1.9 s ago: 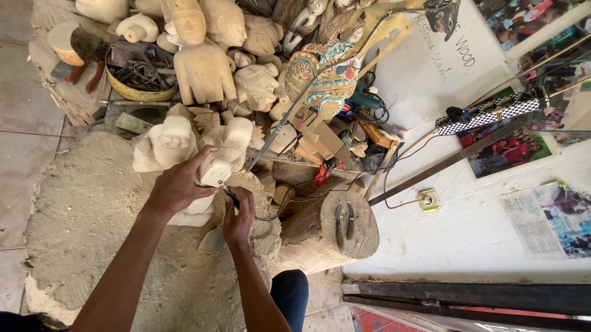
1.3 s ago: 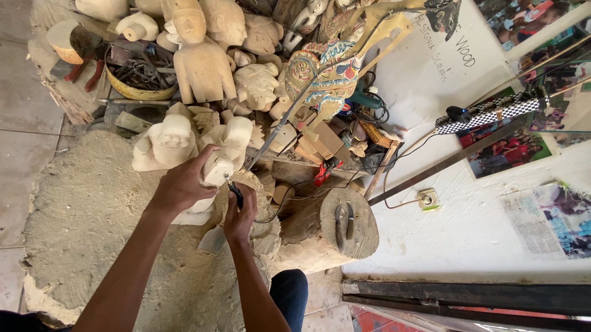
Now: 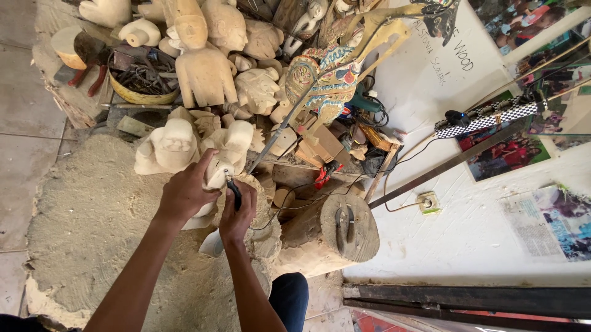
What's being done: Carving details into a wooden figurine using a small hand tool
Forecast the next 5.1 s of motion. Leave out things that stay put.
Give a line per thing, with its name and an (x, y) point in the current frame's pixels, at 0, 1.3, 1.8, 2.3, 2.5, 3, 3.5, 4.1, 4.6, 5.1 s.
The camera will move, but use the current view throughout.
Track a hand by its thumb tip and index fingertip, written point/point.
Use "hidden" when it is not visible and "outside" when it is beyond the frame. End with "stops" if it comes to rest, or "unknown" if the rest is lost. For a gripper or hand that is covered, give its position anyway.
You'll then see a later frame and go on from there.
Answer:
pale wooden figurine: (209, 189) (208, 190) (208, 189) (207, 190) (207, 190) (201, 192) (193, 204) (200, 195) (203, 199) (195, 199)
black corded rotary carving tool: (234, 191) (233, 196) (231, 196) (230, 200) (230, 199) (230, 199) (239, 203) (240, 206) (231, 206) (228, 207)
left hand: (219, 194)/(216, 151) (218, 194)/(216, 151) (218, 194)/(216, 150) (217, 204)/(216, 150) (216, 203)/(214, 149) (217, 199)/(209, 151) (217, 190)/(204, 149) (216, 177)/(193, 155) (224, 182)/(205, 161) (220, 178)/(206, 156)
right hand: (231, 188)/(233, 181) (231, 193)/(232, 184) (228, 195)/(230, 188) (227, 197)/(228, 189) (229, 197)/(228, 190) (229, 197)/(228, 191) (236, 201)/(236, 193) (238, 203)/(238, 196) (229, 204)/(227, 197) (227, 205)/(224, 200)

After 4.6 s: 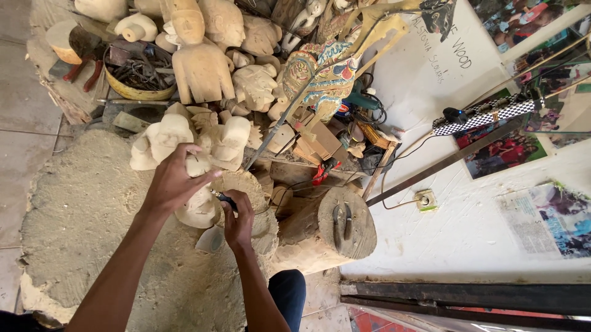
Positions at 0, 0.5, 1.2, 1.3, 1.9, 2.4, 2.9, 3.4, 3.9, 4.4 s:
left hand: (220, 177)/(200, 155) (215, 172)/(201, 150) (219, 168)/(201, 163) (221, 171)/(204, 163) (220, 168)/(209, 166) stops

